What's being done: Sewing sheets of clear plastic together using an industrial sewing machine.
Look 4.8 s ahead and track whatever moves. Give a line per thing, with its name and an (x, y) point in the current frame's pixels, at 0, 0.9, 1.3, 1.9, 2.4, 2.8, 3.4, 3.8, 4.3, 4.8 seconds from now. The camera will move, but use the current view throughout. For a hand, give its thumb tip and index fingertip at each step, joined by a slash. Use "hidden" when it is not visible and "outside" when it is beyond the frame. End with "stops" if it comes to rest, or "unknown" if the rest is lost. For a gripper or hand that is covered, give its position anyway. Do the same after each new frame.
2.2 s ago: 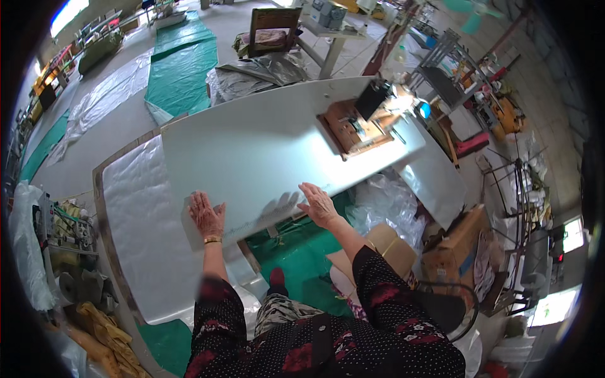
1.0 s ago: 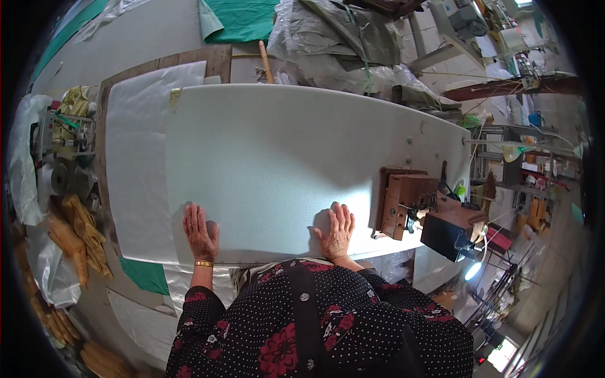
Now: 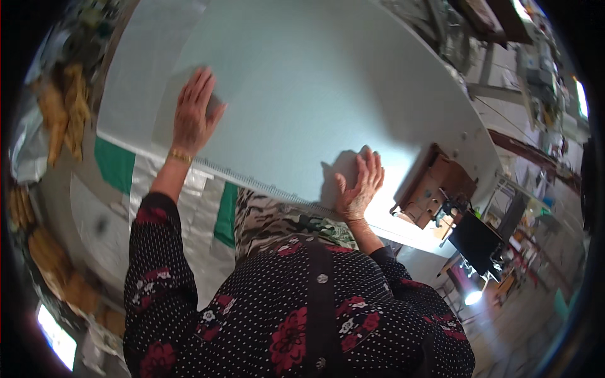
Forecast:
left hand: (220, 103)/(214, 75) (215, 86)/(211, 59) (221, 95)/(199, 58) (222, 176)/(204, 163) (219, 209)/(216, 206) (189, 163)/(183, 160) (176, 145)/(169, 142) (174, 141)/(167, 140) (177, 137)/(170, 136) (189, 137)/(178, 128)
right hand: (333, 174)/(359, 155) (330, 186)/(347, 159) (329, 192)/(342, 163) (345, 196)/(364, 168) (374, 190)/(382, 177) (377, 205)/(389, 193) (380, 217)/(394, 202) stops

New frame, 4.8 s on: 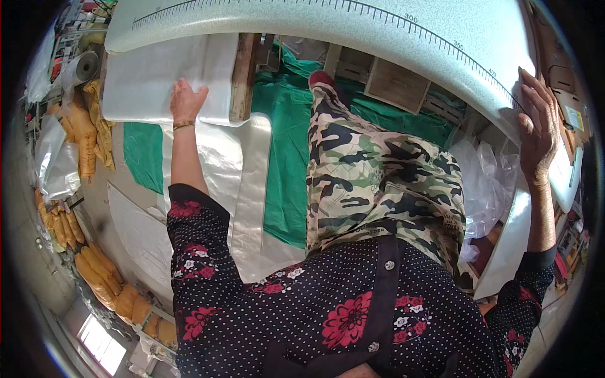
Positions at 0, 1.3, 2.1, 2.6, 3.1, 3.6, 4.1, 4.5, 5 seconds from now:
clear plastic bag: (170, 76) (177, 78) (183, 83) (180, 82) (186, 85) (236, 161) (319, 190) (372, 179) (373, 182)
left hand: (199, 88)/(184, 81) (224, 98)/(225, 99) (215, 85)/(210, 85) (182, 91)/(175, 93) (174, 108)/(178, 111) (214, 208)/(221, 210) (255, 264)/(246, 271) (368, 265)/(360, 225) (371, 197)/(369, 174)
right hand: (515, 112)/(524, 83) (502, 97)/(514, 73) (513, 115)/(525, 89) (518, 117)/(530, 93) (516, 117)/(527, 98) (338, 183)/(306, 175) (393, 91)/(378, 89) (327, 247)/(324, 236) (374, 253)/(367, 235)

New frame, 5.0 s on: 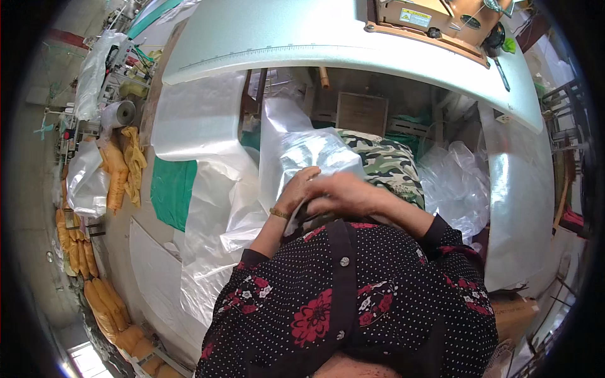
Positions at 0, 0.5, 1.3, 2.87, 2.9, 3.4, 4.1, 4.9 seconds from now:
clear plastic bag: (302, 151) (302, 153) (297, 163) (289, 157) (289, 156) (286, 157) (296, 148) (301, 154)
left hand: (326, 186)/(324, 172) (329, 190)/(327, 176) (300, 315)/(311, 305) (320, 159)/(309, 174) (324, 161)/(311, 176) (305, 178)/(306, 179) (304, 183)/(293, 189) (297, 163)/(302, 182)
right hand: (312, 206)/(309, 197) (348, 151)/(349, 152) (322, 203)/(313, 195) (317, 186)/(325, 181) (316, 187)/(323, 180) (310, 217)/(304, 190) (315, 192)/(311, 187) (314, 172)/(322, 177)

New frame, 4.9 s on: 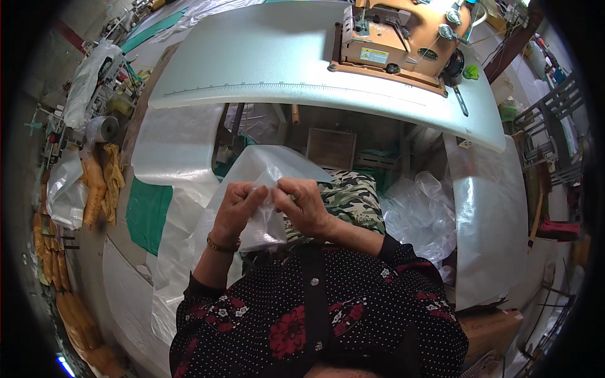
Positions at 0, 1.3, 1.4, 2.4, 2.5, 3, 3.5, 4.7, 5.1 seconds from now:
clear plastic bag: (265, 180) (243, 163) (224, 146) (245, 169) (215, 192) (211, 200) (259, 171) (219, 85) (266, 103)
left hand: (261, 188)/(265, 205) (252, 187)/(244, 177) (242, 173)/(243, 167) (201, 220)/(188, 211) (168, 224)/(154, 219) (194, 204)/(181, 194) (258, 191)/(248, 174) (180, 110)/(174, 100) (274, 91)/(268, 76)
right hand: (275, 195)/(282, 201) (334, 216)/(342, 182) (297, 228)/(287, 200) (385, 191)/(389, 191) (407, 184)/(406, 181) (334, 220)/(335, 217) (363, 238)/(367, 233) (277, 140)/(279, 132) (320, 195)/(321, 191)

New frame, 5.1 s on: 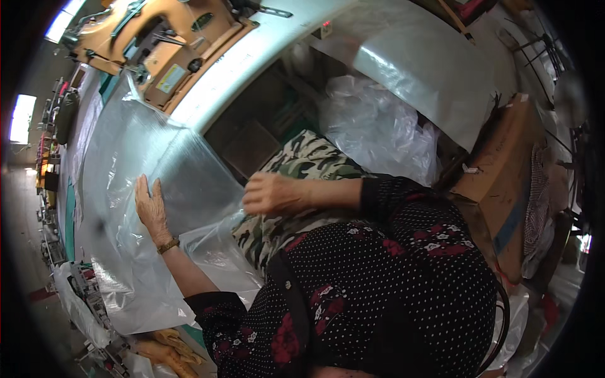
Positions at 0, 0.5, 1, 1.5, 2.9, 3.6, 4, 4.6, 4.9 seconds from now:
clear plastic bag: (156, 203) (168, 209) (161, 220) (168, 212) (156, 299) hidden hidden hidden hidden
clear plastic sheet: (380, 130) (380, 130) (380, 136) (404, 110) (182, 188) (142, 203) (153, 249) (150, 254) (150, 244)
left hand: (157, 182)/(143, 177) (152, 182)/(139, 179) (147, 183)/(136, 182) (154, 172)/(139, 172) (151, 272)/(151, 259) (79, 340)/(82, 335) (104, 342)/(106, 344) (118, 340)/(112, 343) (113, 323)/(98, 328)
right hand: (259, 211)/(255, 208) (373, 151)/(379, 146) (373, 162)/(380, 163) (445, 92)/(443, 74) (272, 39)/(258, 54) outside/(155, 8) (164, 108)/(168, 123) (191, 139)/(204, 153) (207, 165)/(223, 176)

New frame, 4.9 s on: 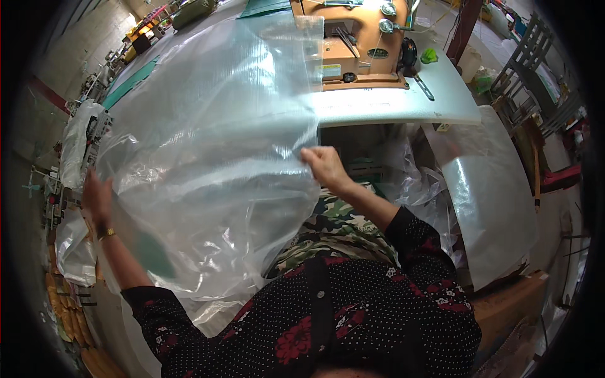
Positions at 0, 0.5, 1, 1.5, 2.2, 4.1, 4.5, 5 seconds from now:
clear plastic sheet: (213, 161) (223, 155) (224, 133) (229, 142) (241, 140) (246, 172) (246, 170) (250, 160)
left hand: (107, 180)/(90, 169) (249, 51)/(245, 34) (293, 47)/(295, 34) (287, 50)/(280, 54) (278, 46)/(276, 46) (312, 57)/(299, 59) (306, 51)/(291, 54) (299, 52)/(287, 56)
right hand: (303, 150)/(306, 167) (300, 168)/(300, 174) (301, 98)/(299, 96) (289, 108)/(288, 108) (302, 101)/(303, 110) (336, 72)/(341, 63) (320, 79)/(342, 66) (331, 59)/(334, 64)

